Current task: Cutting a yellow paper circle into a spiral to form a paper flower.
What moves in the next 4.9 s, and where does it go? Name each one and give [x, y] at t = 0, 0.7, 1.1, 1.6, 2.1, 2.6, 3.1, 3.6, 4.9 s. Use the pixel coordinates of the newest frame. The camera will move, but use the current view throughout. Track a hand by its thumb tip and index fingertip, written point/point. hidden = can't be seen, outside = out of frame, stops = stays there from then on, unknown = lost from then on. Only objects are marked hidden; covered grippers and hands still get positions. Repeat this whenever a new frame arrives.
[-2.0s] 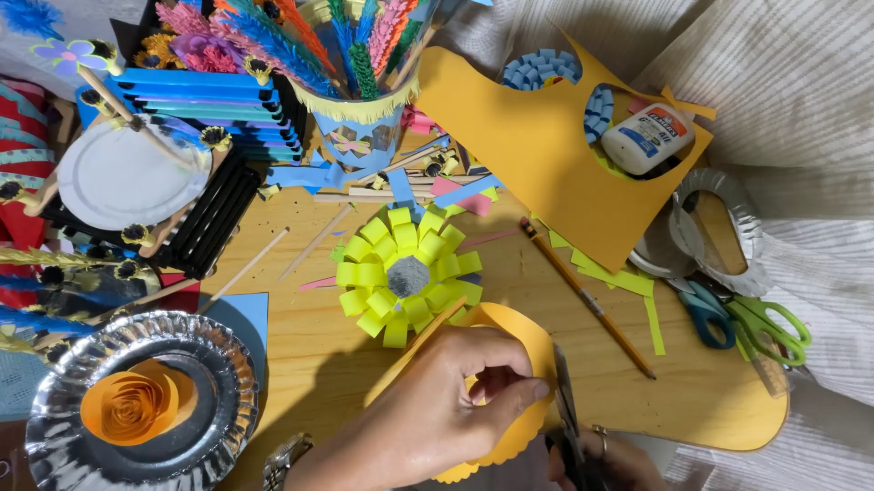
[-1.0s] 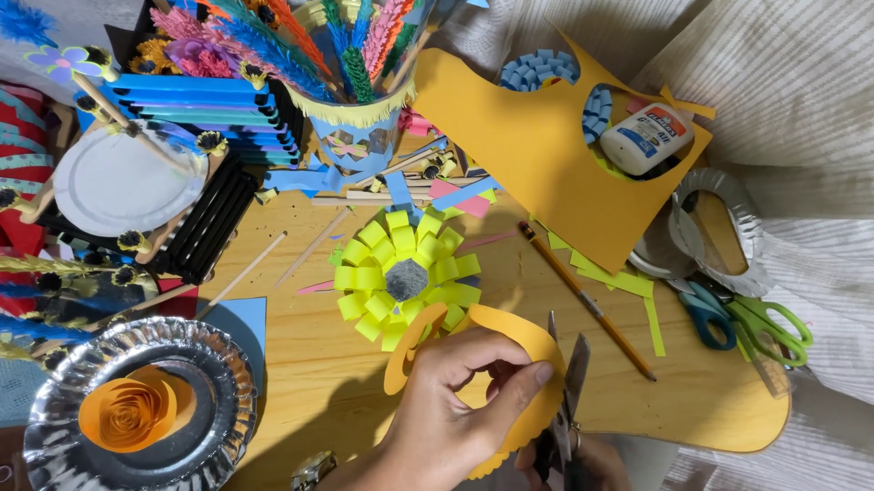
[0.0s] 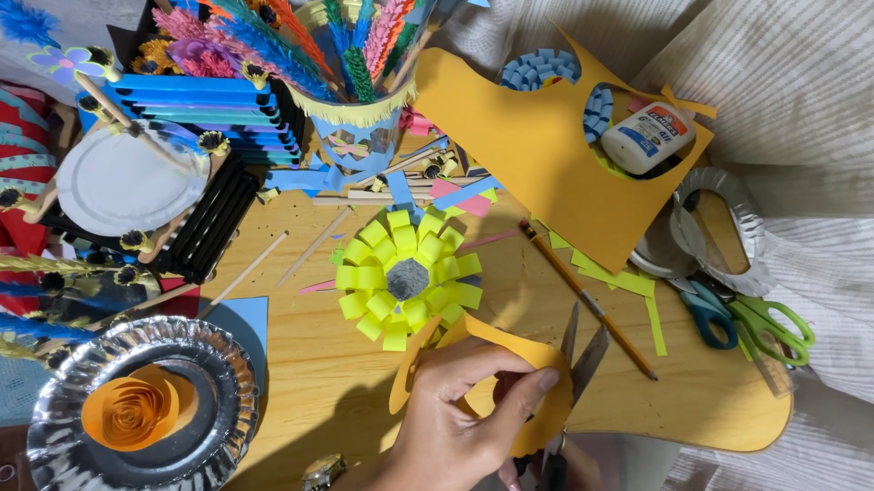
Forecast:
black-handled scissors: [557, 426] [567, 427] [568, 427] [572, 437] [567, 430] stops
left hand: [555, 370]/[540, 401] [545, 378]/[516, 408] [541, 381]/[508, 408] [537, 393]/[504, 417] [552, 368]/[529, 400] [556, 374]/[538, 401] [554, 372]/[532, 399] [552, 371]/[525, 403] [554, 371]/[535, 397]
right hand: [527, 435]/[516, 482] [563, 455]/[535, 469] [560, 476]/[541, 472] outside [554, 484]/[535, 477] [548, 420]/[524, 478] [524, 436]/[525, 477] [561, 438]/[533, 459] [531, 472]/[522, 467]

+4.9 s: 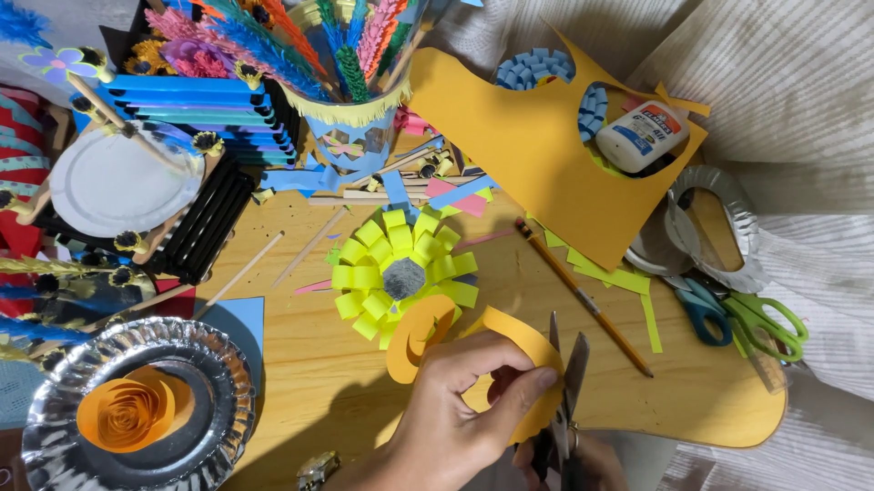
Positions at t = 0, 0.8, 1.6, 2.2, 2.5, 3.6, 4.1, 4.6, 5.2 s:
yellow-orange paper spiral: [526, 375] [523, 375] [512, 383] [525, 388] [526, 379] [529, 374] [498, 370] [522, 379] [529, 382]
left hand: [549, 369]/[530, 396] [551, 370]/[528, 398] [539, 390]/[492, 412] [547, 366]/[532, 393] [545, 364]/[539, 385] [547, 366]/[535, 389] [514, 333]/[499, 368] [537, 360]/[524, 385] [551, 379]/[531, 407]
right hand: [527, 471]/[519, 466] [533, 462]/[520, 462] outside/[566, 484] [552, 490]/[541, 476] [549, 485]/[522, 468] unknown

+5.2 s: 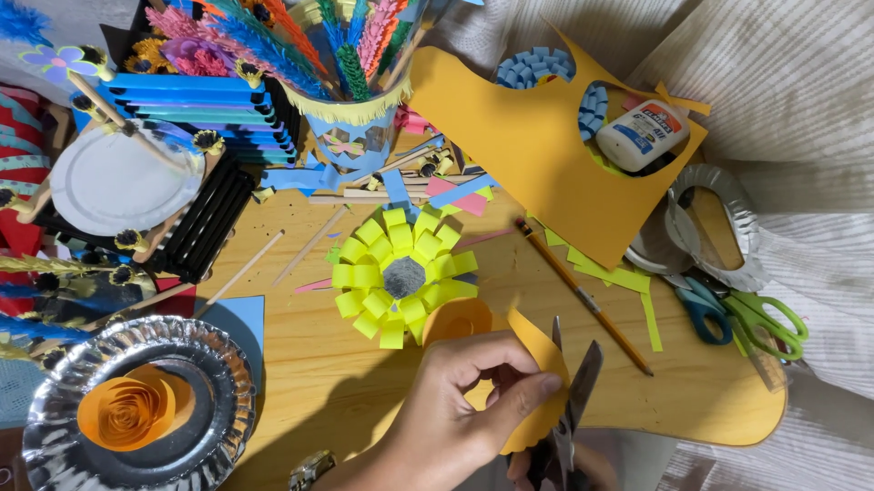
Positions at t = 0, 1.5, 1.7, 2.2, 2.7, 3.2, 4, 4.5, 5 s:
left hand: [554, 377]/[535, 404] [558, 380]/[558, 389] [556, 377]/[549, 400] [551, 369]/[533, 396] [548, 373]/[532, 395] [547, 383]/[532, 402] [553, 374]/[536, 401] stops
right hand: [531, 461]/[516, 477] [542, 425]/[517, 448] [544, 442]/[521, 439] [573, 450]/[540, 460] [574, 483]/[566, 478] outside/[579, 490] [531, 478]/[525, 475] [529, 446]/[514, 471] [541, 449]/[526, 465]

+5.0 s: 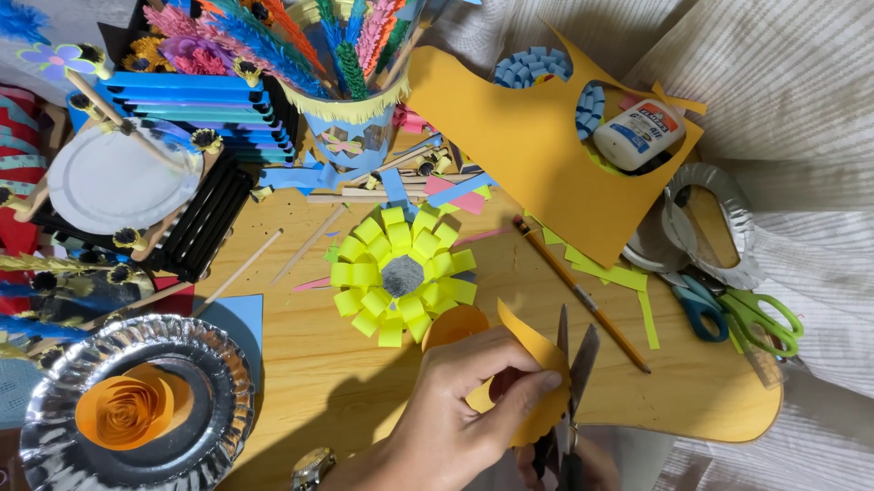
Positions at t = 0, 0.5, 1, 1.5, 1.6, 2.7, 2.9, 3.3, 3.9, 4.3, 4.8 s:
left hand: [553, 371]/[539, 396] [552, 378]/[525, 403] [543, 393]/[511, 415] [546, 378]/[532, 397] [545, 369]/[528, 391] [550, 370]/[544, 392] [552, 370]/[544, 390] [549, 367]/[535, 393] [548, 375]/[530, 399] [545, 380]/[526, 404] [541, 375]/[531, 398]
right hand: [540, 446]/[524, 462] [570, 456]/[551, 469] [587, 483]/[584, 487] [583, 479]/[573, 480] [577, 481]/[556, 475] [504, 433]/[504, 471] [530, 428]/[516, 472] [549, 441]/[534, 455] [570, 478]/[562, 473] [583, 480]/[568, 479] [568, 456]/[569, 470]

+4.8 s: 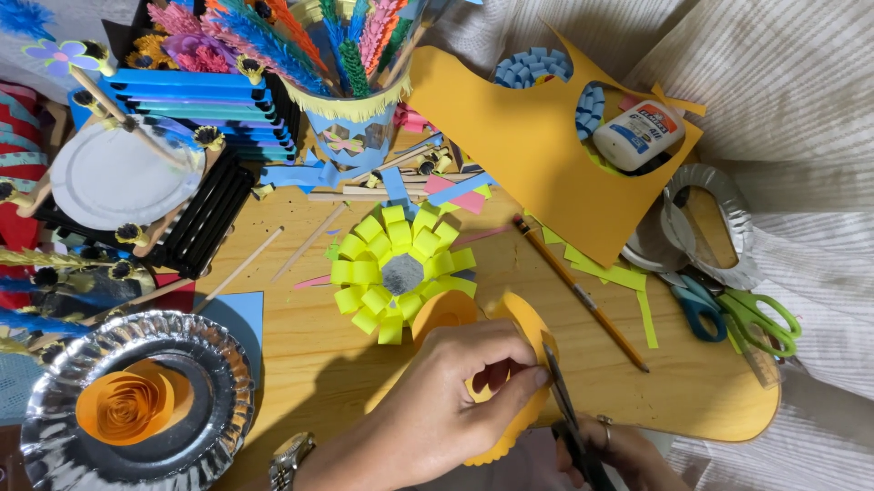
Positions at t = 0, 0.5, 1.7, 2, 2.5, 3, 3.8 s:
right hand: [567, 454]/[567, 469] [552, 472]/[545, 478] [534, 443]/[522, 464] [536, 415]/[525, 453] [531, 429]/[519, 457] [554, 443]/[540, 460] [568, 486]/[560, 472]

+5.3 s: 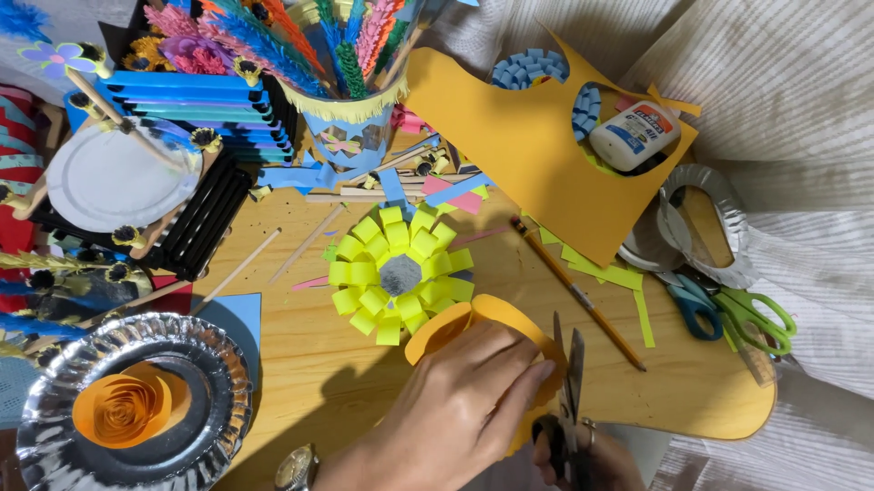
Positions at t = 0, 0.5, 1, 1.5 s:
black-handled scissors: [568, 419] [574, 409] [579, 402] [670, 407]
left hand: [543, 366]/[536, 373] [556, 368]/[516, 252] [556, 374]/[534, 264] [542, 370]/[528, 279]
right hand: [558, 447]/[537, 457] [560, 456]/[528, 450] [575, 477]/[529, 443] [551, 445]/[559, 404]

